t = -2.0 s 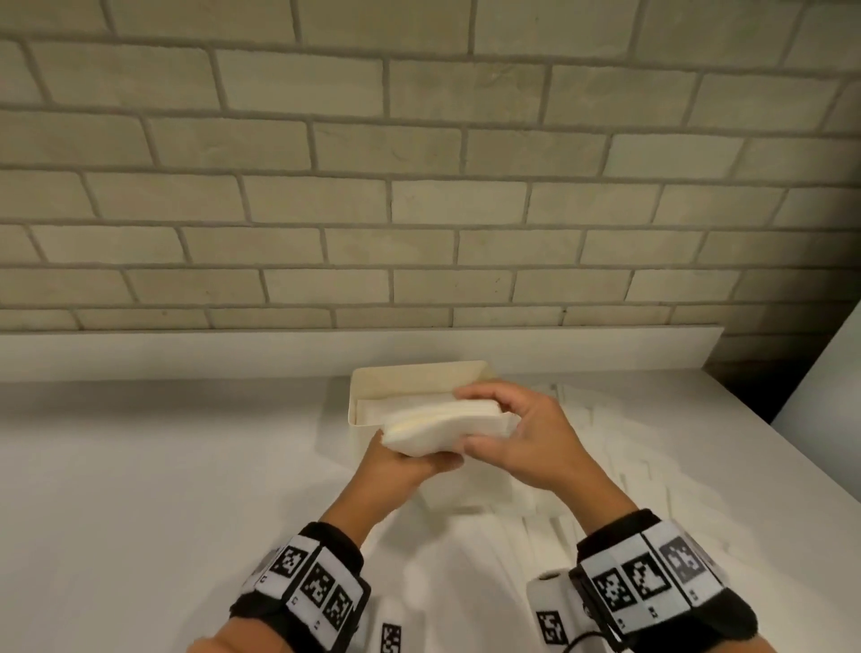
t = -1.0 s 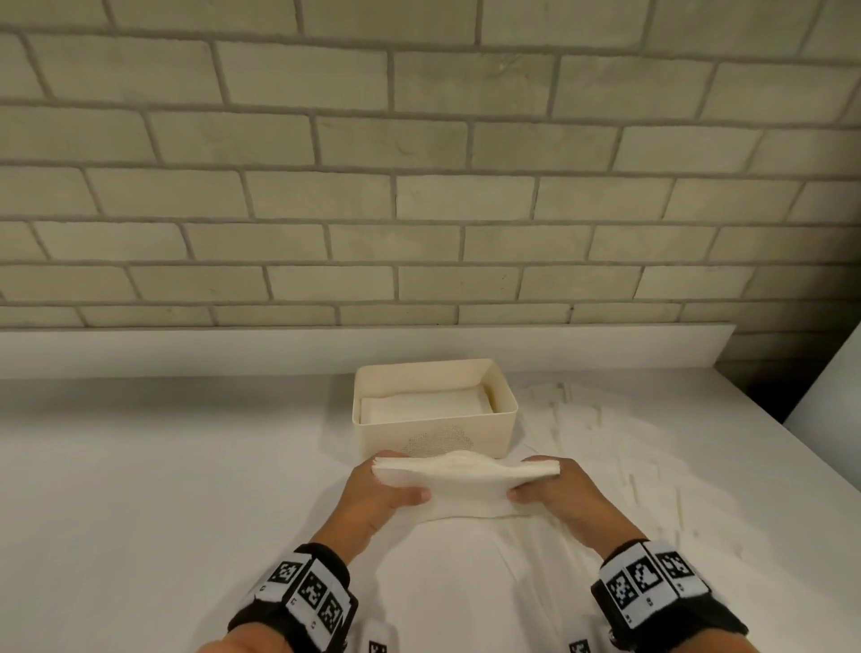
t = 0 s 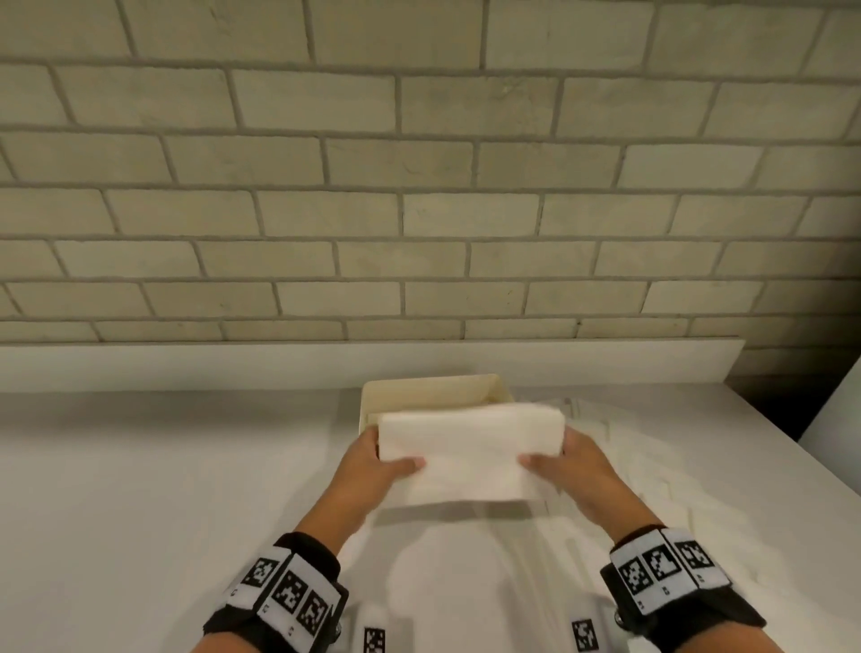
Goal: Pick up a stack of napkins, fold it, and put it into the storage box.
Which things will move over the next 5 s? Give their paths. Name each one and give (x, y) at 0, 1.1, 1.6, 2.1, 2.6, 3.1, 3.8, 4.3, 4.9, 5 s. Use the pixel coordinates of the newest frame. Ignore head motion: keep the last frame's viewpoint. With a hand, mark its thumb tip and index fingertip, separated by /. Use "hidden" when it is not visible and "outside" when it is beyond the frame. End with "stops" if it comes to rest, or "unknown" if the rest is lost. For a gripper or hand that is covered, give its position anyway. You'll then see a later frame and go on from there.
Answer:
stack of white napkins: (471, 452) (439, 421) stops
stack of white napkins: hidden hidden hidden outside outside (717, 607) (658, 608) (634, 601) (624, 562) (620, 563)
left hand: (422, 461)/(406, 434) (393, 418)/(386, 422) (522, 410)/(523, 408) (638, 587)/(572, 536) outside/(595, 554) (717, 613)/(643, 513) (654, 494)/(653, 502) (666, 542)/(646, 528) (565, 551)/(550, 513) (578, 561)/(551, 515)
right hand: (521, 460)/(524, 431) (478, 410)/(479, 413) (564, 367)/(568, 359) outside/(832, 649) outside (747, 617)/(735, 588) (707, 537)/(681, 533) (645, 532)/(656, 521) (693, 590)/(701, 552) (680, 603)/(691, 552)

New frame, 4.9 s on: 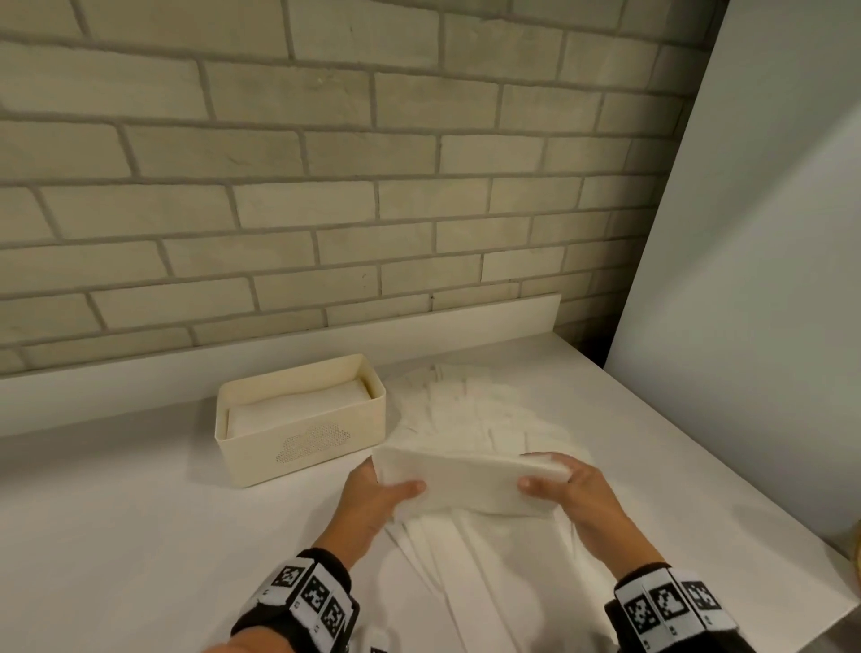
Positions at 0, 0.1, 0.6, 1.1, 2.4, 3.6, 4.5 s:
stack of white napkins: (471, 483) (471, 486) (473, 486) (470, 486) (340, 480) (298, 383) (310, 406)
left hand: (425, 489)/(411, 461) (437, 494)/(415, 464) (439, 485)/(427, 457) (426, 489)/(419, 460) (299, 506)/(286, 488) (238, 395)/(219, 378) (247, 413)/(249, 414)
right hand: (513, 486)/(521, 458) (511, 500)/(519, 461) (507, 506)/(515, 478) (517, 512)/(517, 480) (385, 480)/(377, 455) (358, 354)/(336, 343) (352, 389)/(350, 382)

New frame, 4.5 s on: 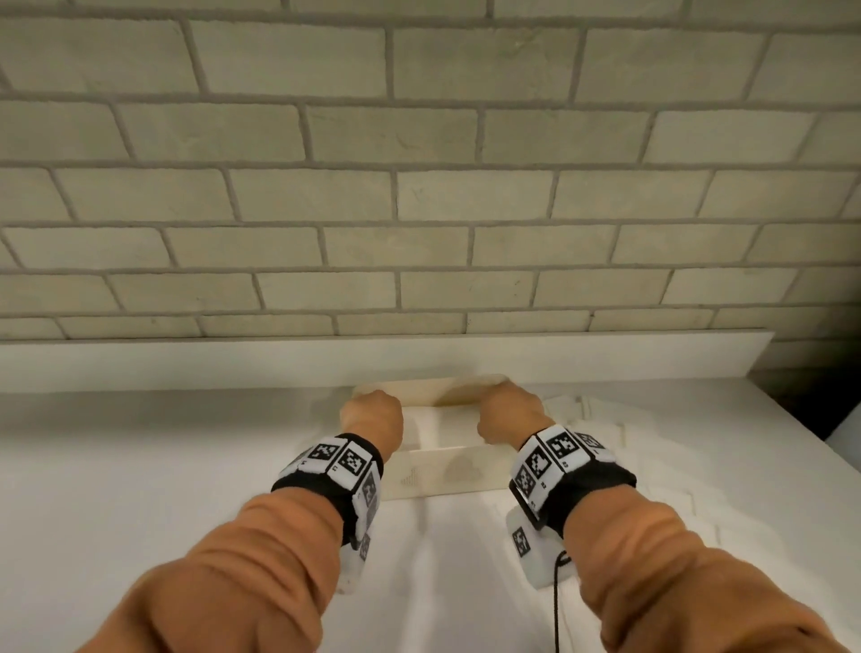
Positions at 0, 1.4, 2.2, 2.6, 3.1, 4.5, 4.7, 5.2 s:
stack of white napkins: hidden outside (642, 632) outside outside (672, 608) (627, 604) (607, 578)
left hand: (377, 422)/(378, 422) (572, 619)/(537, 600) (590, 571)/(518, 529) (609, 530)/(604, 540) (581, 508)/(581, 504) (577, 511)/(579, 533) (549, 562)/(491, 557) (567, 554)/(562, 535)
right hand: (489, 416)/(485, 405) outside/(701, 640) (688, 644)/(694, 640) outside/(710, 645) outside (670, 576)/(676, 555) (654, 577)/(690, 562) (624, 571)/(634, 556)

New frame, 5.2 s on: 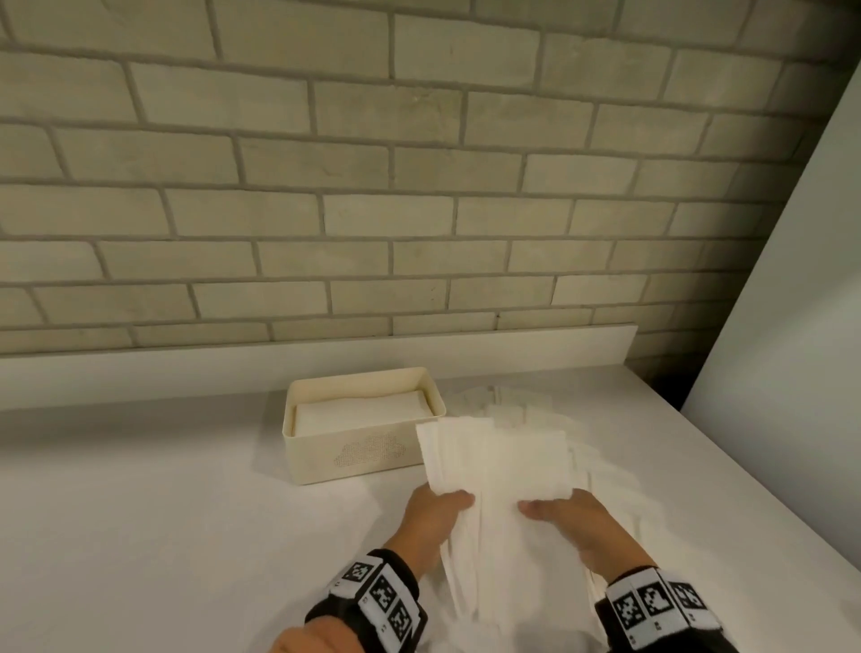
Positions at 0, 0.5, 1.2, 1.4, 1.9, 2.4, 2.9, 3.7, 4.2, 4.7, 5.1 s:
stack of white napkins: (504, 518) (483, 495) (444, 505) (434, 490) (429, 489) (430, 504) (430, 482) (425, 477) (427, 491) stops
left hand: (472, 502)/(471, 491) (445, 450)/(456, 454) (441, 442)/(449, 440) (414, 445)/(423, 445) (380, 500)/(372, 473) (391, 516)/(379, 481) (386, 495)/(373, 467) (392, 499)/(380, 464) (387, 511)/(371, 478) (390, 497)/(382, 470) (385, 485)/(372, 461)
right hand: (515, 508)/(528, 501) (504, 470)/(505, 454) (433, 462)/(440, 440) (437, 523)/(436, 467) (477, 502)/(479, 477) (464, 526)/(462, 493) (468, 497)/(473, 481) (457, 505)/(459, 483) (465, 522)/(470, 501) (463, 526)/(464, 490) (465, 500)/(466, 477)

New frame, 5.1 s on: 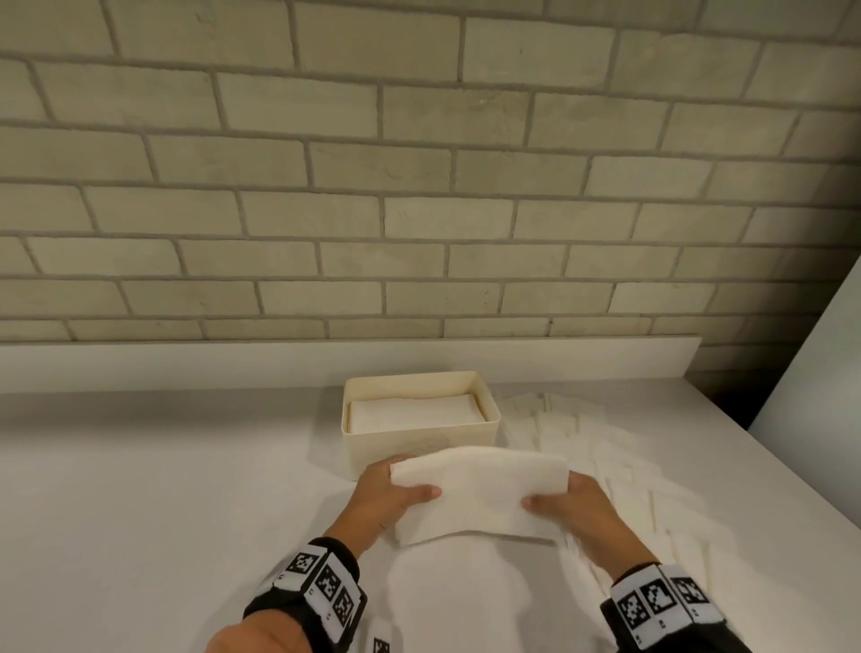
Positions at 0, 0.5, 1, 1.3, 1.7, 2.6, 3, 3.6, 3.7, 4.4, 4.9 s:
stack of white napkins: (480, 493) (507, 471) (497, 479) (490, 477) (464, 475) (478, 494) (480, 497) (437, 386) (425, 385) (422, 417) (432, 412)
left hand: (441, 489)/(427, 463) (507, 469)/(469, 397) (498, 458)/(481, 431) (513, 473)/(478, 427) (451, 446)/(435, 428) (444, 503)/(425, 475) (438, 503)/(426, 482) (384, 397)/(356, 379) (372, 392)/(341, 376) (367, 409)/(366, 410) (382, 403)/(386, 408)
right hand: (522, 510)/(522, 486) (515, 457)/(516, 423) (492, 488)/(506, 445) (479, 499)/(487, 449) (518, 523)/(527, 516) (516, 525)/(520, 503) (520, 521)/(525, 500) (496, 381)/(504, 358) (483, 368)/(496, 335) (465, 397)/(468, 396) (476, 398)/(469, 391)

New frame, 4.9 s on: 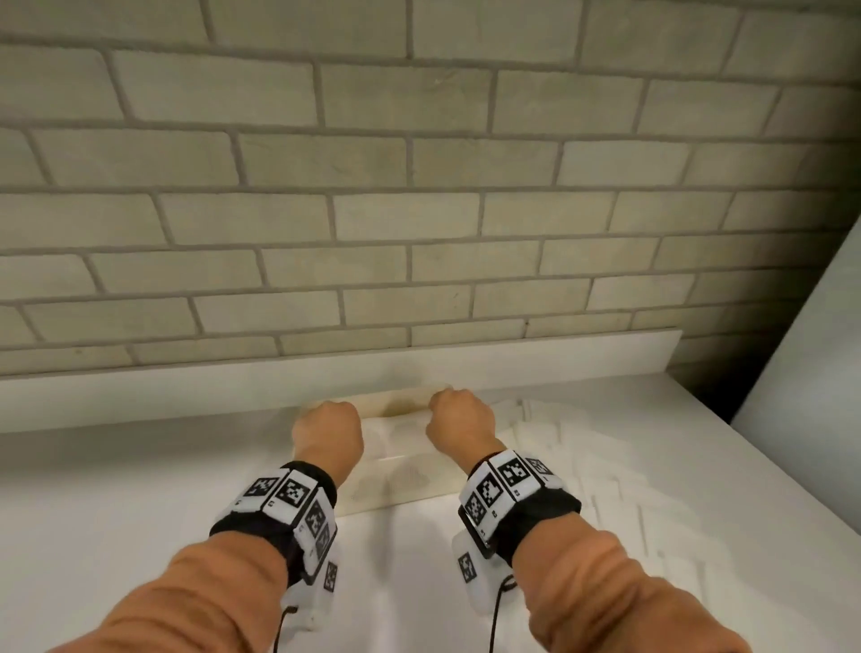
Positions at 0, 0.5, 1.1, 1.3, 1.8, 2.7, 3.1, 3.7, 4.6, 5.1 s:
stack of white napkins: (397, 435) (375, 439) stops
stack of white napkins: hidden outside outside outside outside (545, 565) (467, 540) (425, 524) (426, 508) (419, 505)
left hand: (338, 431)/(344, 435) (589, 607)/(569, 582) (687, 650)/outside (695, 641)/(608, 595) outside/(654, 603) (508, 472)/(526, 477) (459, 486)/(460, 471) (388, 539)/(364, 502) (387, 524)/(366, 490) (379, 513)/(373, 490)
right hand: (445, 418)/(437, 409) (702, 605)/(695, 585) outside outside outside (539, 529)/(542, 487) (459, 584)/(465, 477) (467, 536)/(471, 510) (466, 528)/(474, 494) (469, 494)/(470, 481)

